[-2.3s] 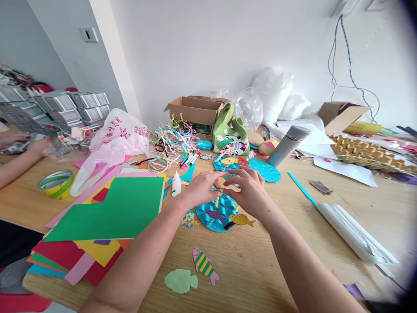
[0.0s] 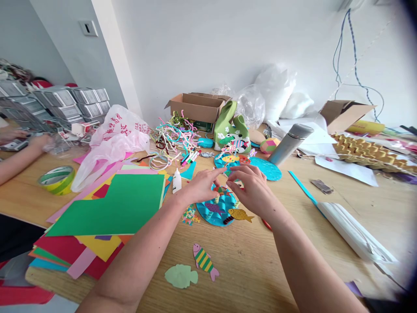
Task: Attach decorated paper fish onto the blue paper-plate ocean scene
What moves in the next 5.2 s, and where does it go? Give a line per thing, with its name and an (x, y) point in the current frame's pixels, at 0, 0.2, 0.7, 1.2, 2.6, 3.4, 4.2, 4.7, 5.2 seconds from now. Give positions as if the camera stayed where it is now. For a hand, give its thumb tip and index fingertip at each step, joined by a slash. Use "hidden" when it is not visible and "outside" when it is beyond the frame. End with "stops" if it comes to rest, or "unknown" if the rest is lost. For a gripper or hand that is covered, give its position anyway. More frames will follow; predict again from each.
light green paper fish with colored dots: (180, 276) (180, 276) (180, 276) (180, 276) (177, 291) (183, 291) (224, 163) (220, 163) (214, 166)
left hand: (215, 194)/(230, 169) (215, 193)/(227, 169) (214, 172)/(214, 139) (168, 285)/(173, 276) (163, 284)/(164, 283) (171, 289)/(168, 298) (196, 175)/(196, 170) (197, 164)/(203, 168) (198, 153)/(208, 158)
right hand: (228, 182)/(227, 184) (233, 177)/(232, 180) (243, 223)/(243, 212) (205, 292)/(201, 291) (181, 293)/(192, 305) (193, 298)/(201, 312) (233, 168)/(235, 168) (223, 163)/(234, 166) (218, 166)/(222, 166)

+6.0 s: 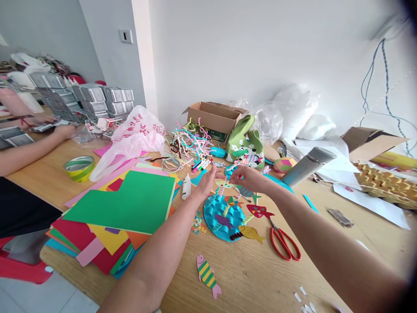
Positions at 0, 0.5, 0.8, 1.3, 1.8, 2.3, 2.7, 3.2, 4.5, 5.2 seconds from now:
left hand: (214, 165)/(225, 172) (221, 174)/(229, 179) (225, 185)/(229, 180) (224, 179)/(227, 181) (223, 184)/(225, 181) (224, 183)/(225, 181) (226, 183)/(226, 181) (224, 184)/(225, 181) (223, 183)/(224, 176) (224, 186)/(227, 180)

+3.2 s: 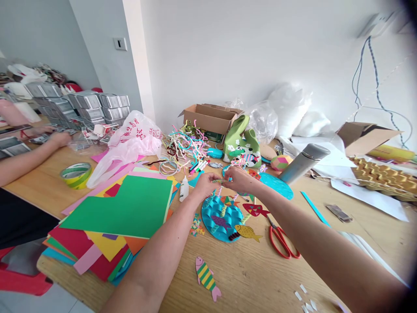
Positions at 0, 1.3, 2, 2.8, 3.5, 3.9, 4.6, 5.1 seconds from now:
left hand: (221, 185)/(222, 181) (220, 184)/(221, 177) (220, 186)/(223, 181) (221, 186)/(222, 179) (218, 168)/(220, 174) (210, 158)/(211, 157) (187, 286)/(197, 289) (184, 289)/(198, 287)
right hand: (223, 183)/(225, 183) (223, 184)/(224, 181) (223, 183)/(225, 183) (223, 183)/(225, 183) (240, 171)/(240, 166) (264, 275)/(263, 277) (211, 273)/(216, 274) (210, 275)/(212, 278)

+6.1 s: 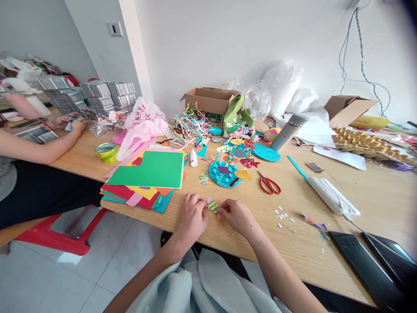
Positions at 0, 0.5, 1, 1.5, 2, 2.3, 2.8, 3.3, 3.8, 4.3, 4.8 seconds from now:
pink paper fish with green and yellow stripes: (213, 206) (211, 206) (210, 202) (216, 188) (228, 144) (220, 152) (218, 156) stops
left hand: (202, 209)/(209, 209) (201, 208)/(208, 208) (205, 201)/(206, 202) (210, 183)/(207, 175) (213, 155)/(214, 148) (215, 162)/(218, 152) (218, 163)/(218, 152) (216, 162)/(218, 153) (218, 158)/(218, 153) stops
right hand: (221, 210)/(221, 216) (219, 211)/(218, 212) (218, 204)/(218, 202) (225, 186)/(225, 191) (232, 141)/(235, 144) (226, 150)/(227, 151) (223, 154)/(224, 156) (221, 155)/(222, 156) stops

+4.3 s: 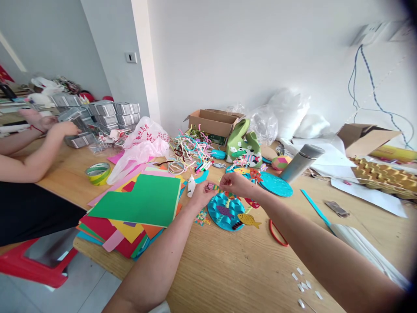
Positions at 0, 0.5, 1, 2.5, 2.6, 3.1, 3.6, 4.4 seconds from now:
right hand: (221, 188)/(222, 189) (221, 188)/(222, 188) (220, 187)/(218, 188) (218, 188)/(217, 189) (218, 187)/(217, 188) (218, 187)/(217, 189) (225, 166)/(231, 177) (269, 163)/(260, 171)

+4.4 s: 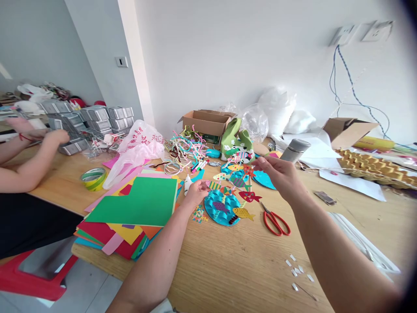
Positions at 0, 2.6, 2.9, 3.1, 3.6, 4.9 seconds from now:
left hand: (208, 194)/(210, 184) (207, 200)/(207, 198) (207, 199)/(207, 197) stops

